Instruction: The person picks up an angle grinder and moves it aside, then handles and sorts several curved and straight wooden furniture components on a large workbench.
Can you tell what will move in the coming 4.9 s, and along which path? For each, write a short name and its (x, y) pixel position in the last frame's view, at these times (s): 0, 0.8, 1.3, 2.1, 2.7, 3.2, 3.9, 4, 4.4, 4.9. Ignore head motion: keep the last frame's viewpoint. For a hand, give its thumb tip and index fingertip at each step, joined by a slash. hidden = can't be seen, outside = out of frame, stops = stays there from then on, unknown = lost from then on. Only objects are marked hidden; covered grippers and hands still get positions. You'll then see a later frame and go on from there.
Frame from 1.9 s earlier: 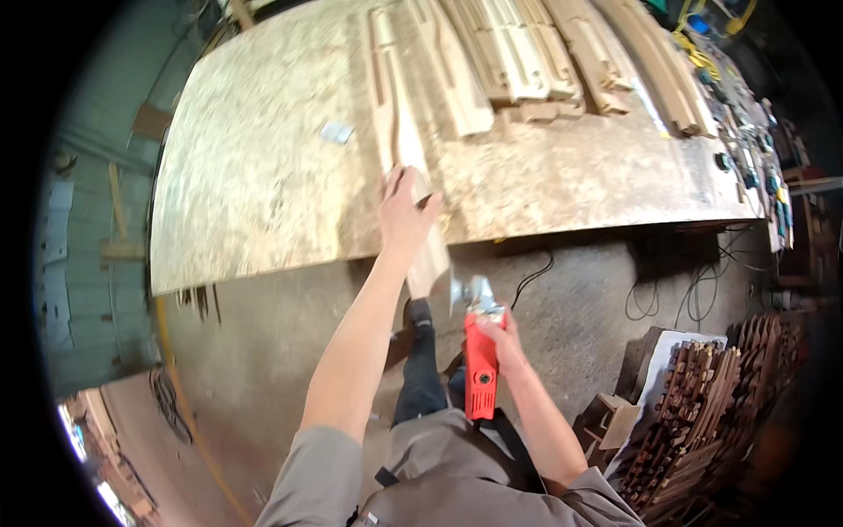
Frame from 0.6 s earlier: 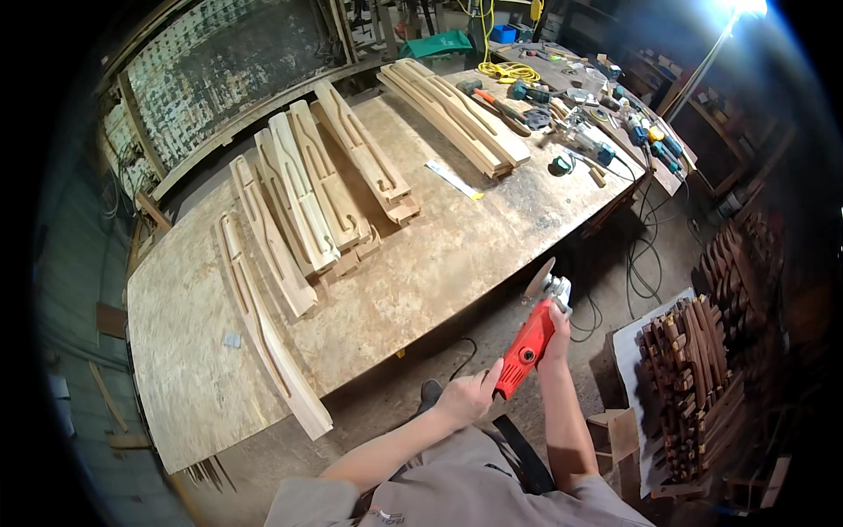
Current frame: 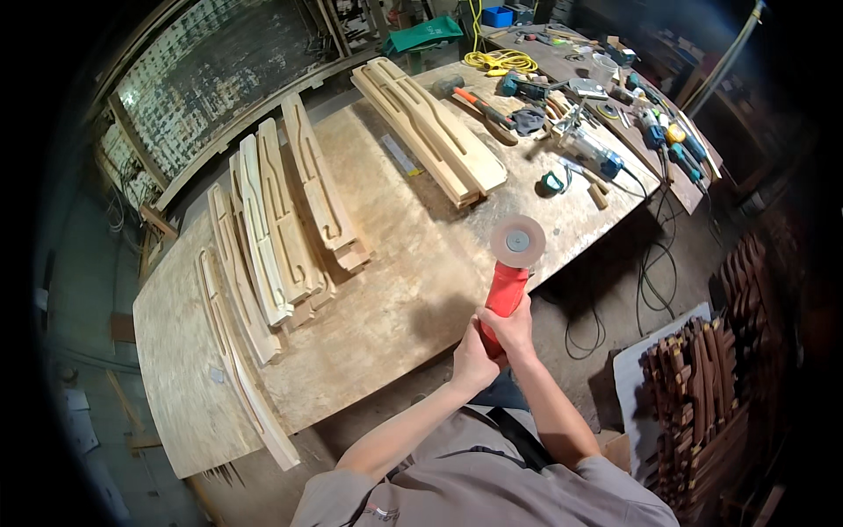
red angle grinder: (507, 287) (546, 253) (384, 416) (245, 512) (198, 425) (194, 434) (247, 419) stops
left hand: (510, 350)/(483, 316) (567, 301)/(545, 273) (412, 460)/(381, 440) (264, 507)/(263, 498) (202, 427)/(207, 426) (185, 448)/(191, 450) (410, 407)/(403, 406) (395, 408)/(396, 401) (355, 401)/(358, 392) (371, 427)/(370, 420)
right hand: (483, 308)/(513, 290) (537, 274)/(537, 250) (436, 392)/(429, 388) (426, 414)/(426, 407) (430, 424)/(436, 425) (406, 381)/(403, 369) (413, 411)/(418, 411) (400, 410)/(402, 410) (391, 406)/(393, 407) (388, 441)/(388, 442)

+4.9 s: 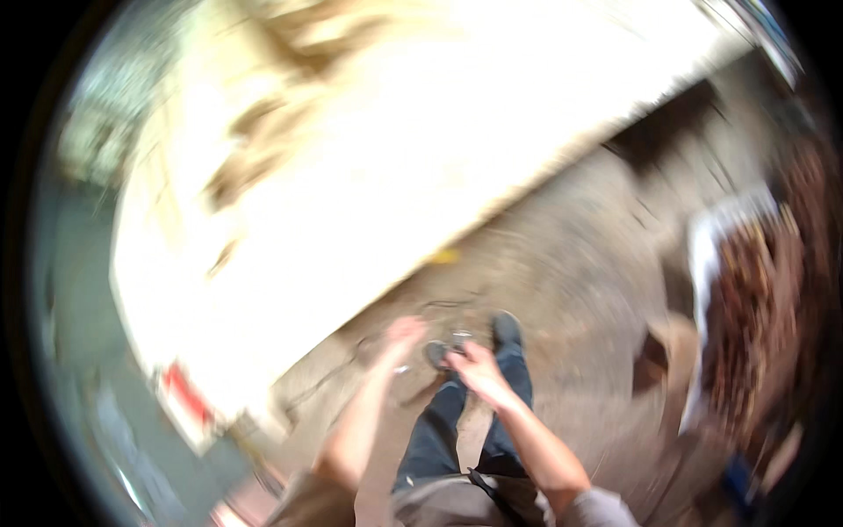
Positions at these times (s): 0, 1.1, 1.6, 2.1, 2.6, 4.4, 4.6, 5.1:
red angle grinder: (184, 393) (196, 367) (192, 473) outside outside outside outside outside
left hand: (423, 330)/(420, 319) (213, 347)/(213, 346) (215, 442)/(213, 430) outside/(242, 524) outside outside outside outside
right hand: (450, 354)/(449, 354) (383, 435)/(380, 408) (258, 476)/(231, 427) outside/(343, 515) outside outside outside outside

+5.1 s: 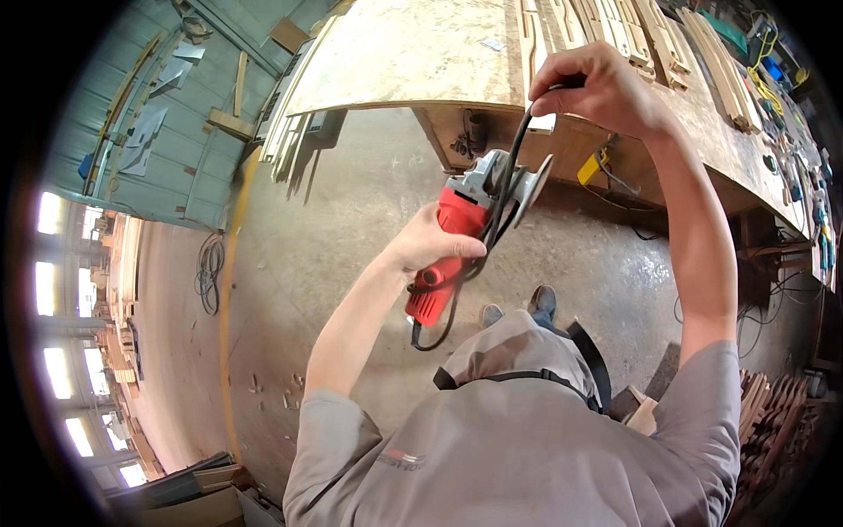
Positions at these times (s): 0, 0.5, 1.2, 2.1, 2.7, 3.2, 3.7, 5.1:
red angle grinder: (454, 240) (410, 149) (418, 267) (398, 199) (412, 239) (407, 238) (389, 258) (450, 255)
left hand: (481, 253)/(480, 219) (411, 118)/(394, 117) (445, 274)/(444, 248) (372, 166)/(384, 167) (382, 209)/(393, 208) (380, 213)/(394, 216) (366, 229)/(377, 231) (443, 237)/(455, 238)
right hand: (538, 108)/(534, 100) (501, 214)/(496, 208) (512, 195)/(510, 189) (461, 244)/(459, 237) (471, 228)/(459, 212) (472, 241)/(448, 226) (454, 249)/(430, 227) (471, 234)/(464, 224)

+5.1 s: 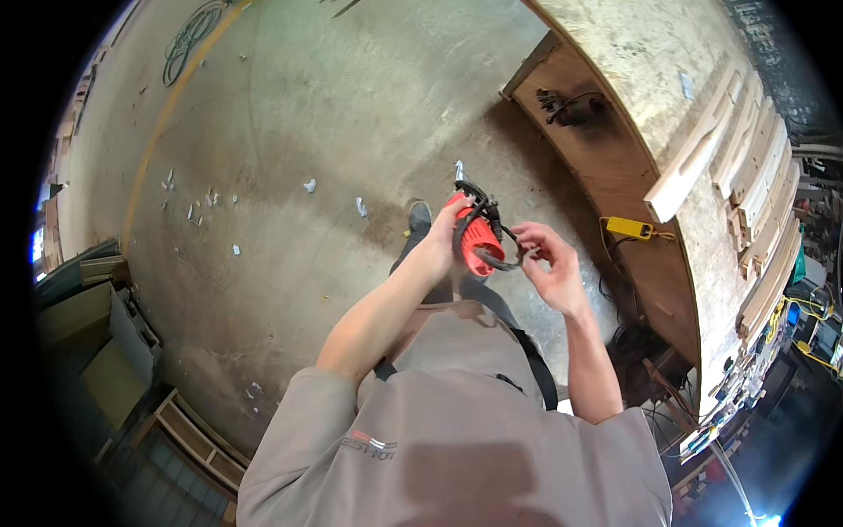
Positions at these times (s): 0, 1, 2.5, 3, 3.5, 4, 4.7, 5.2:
red angle grinder: (474, 237) (578, 183) (565, 140) hidden hidden hidden hidden hidden
curved grooved wooden piece: (695, 145) (695, 145) (695, 145) (695, 145) (695, 145) (695, 145) (704, 132) (699, 110)
left hand: (474, 199)/(484, 209) (408, 225)/(407, 229) (420, 258)/(419, 259) (425, 257)/(425, 254) (431, 235)/(430, 235) (486, 188)/(482, 192) (635, 168)/(641, 178) (616, 146)/(622, 157)
right hand: (522, 256)/(524, 240) (587, 194)/(586, 202) (601, 152)/(597, 151) (653, 206)/(650, 204) (648, 199)/(642, 197) (642, 201)/(634, 198) (612, 283)/(606, 280) (708, 255)/(710, 256)

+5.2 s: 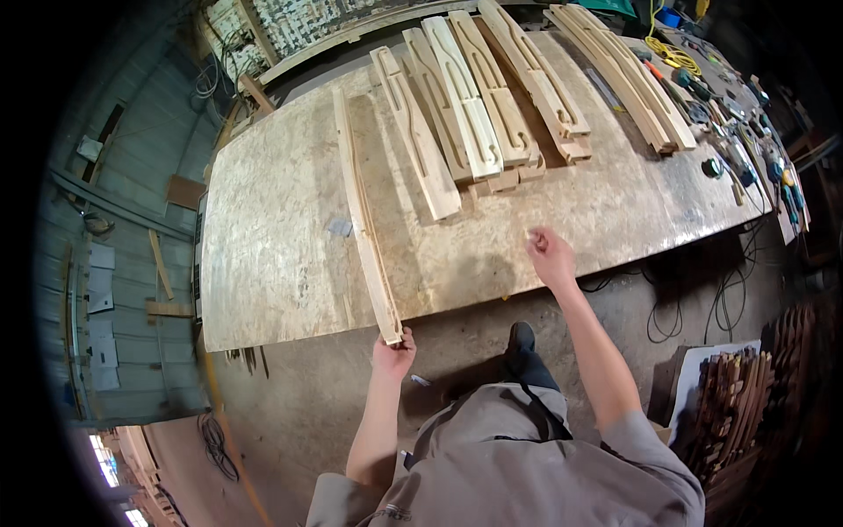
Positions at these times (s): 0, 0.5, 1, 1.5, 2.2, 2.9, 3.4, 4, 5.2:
curved grooved wooden piece: (365, 217) (361, 209) (361, 209) (361, 209) (368, 222) (378, 205) (376, 203) (373, 209) (373, 209)
curved grooved wooden piece: (415, 134) (415, 134) (406, 122) (414, 175) (408, 203) (385, 201) (385, 199) (383, 206) (383, 206)
pale whitish grooved wooden piece: (464, 99) (462, 93) (459, 114) (426, 152) (419, 196) (391, 198) stops
curved grooved wooden piece: (439, 108) (439, 108) (439, 108) (439, 108) (439, 108) (432, 105) (442, 140) (439, 170) (302, 261)
left hand: (388, 325)/(397, 324) (422, 355)/(424, 357) (461, 200)/(427, 181) (459, 282)/(443, 255) (411, 334)/(390, 313) (447, 341)/(431, 296) (450, 338)/(424, 294) (456, 285)/(439, 268) (351, 357)/(353, 341)
right hand: (529, 240)/(535, 231) (491, 171)/(494, 180) (503, 204)/(507, 190) (470, 257)/(484, 251) (445, 295)/(456, 253) (469, 194)/(478, 172) (474, 257)/(486, 237) (470, 272)/(491, 248) (518, 165)/(518, 156)

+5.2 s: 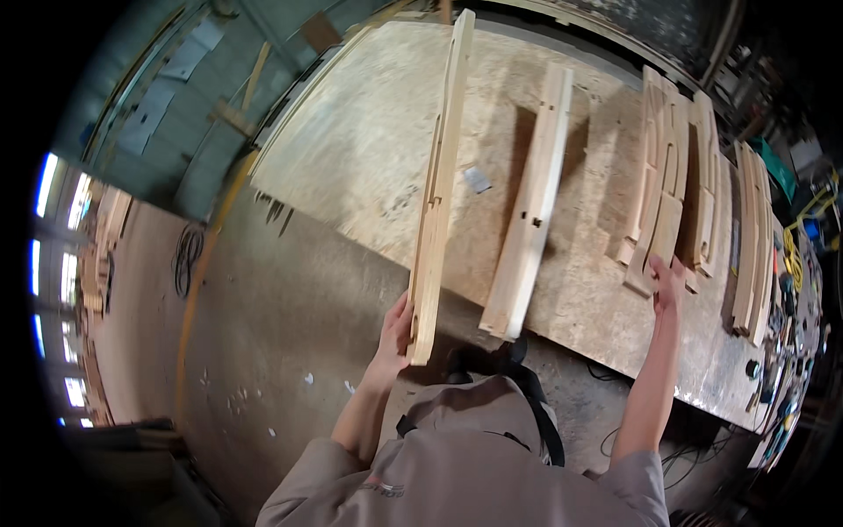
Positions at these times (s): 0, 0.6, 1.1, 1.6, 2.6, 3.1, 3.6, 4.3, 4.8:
curved grooved wooden piece: (439, 191) (388, 205) (399, 193) (402, 180) (400, 185) stops
curved grooved wooden piece: (668, 191) (441, 199) (429, 192) (419, 189) stops
curved grooved wooden piece: hidden (665, 187) (665, 187) (683, 176) (679, 166) (667, 143) (655, 152) (621, 167) (566, 208)
left hand: (413, 307)/(420, 291) (400, 282)/(413, 273) (405, 273)/(421, 274) (389, 272)/(403, 268) (393, 284)/(407, 282) (394, 278)/(410, 276) (505, 351)/(511, 305) (498, 340)/(514, 307) (516, 354)/(531, 307)
right hand: (652, 257)/(654, 248) (435, 277)/(452, 270) (425, 291)/(432, 280) (629, 218)/(658, 221) (649, 245)/(674, 247) (643, 211)/(664, 226) (631, 209)/(651, 223) (600, 244)/(624, 223) (543, 298)/(557, 277)

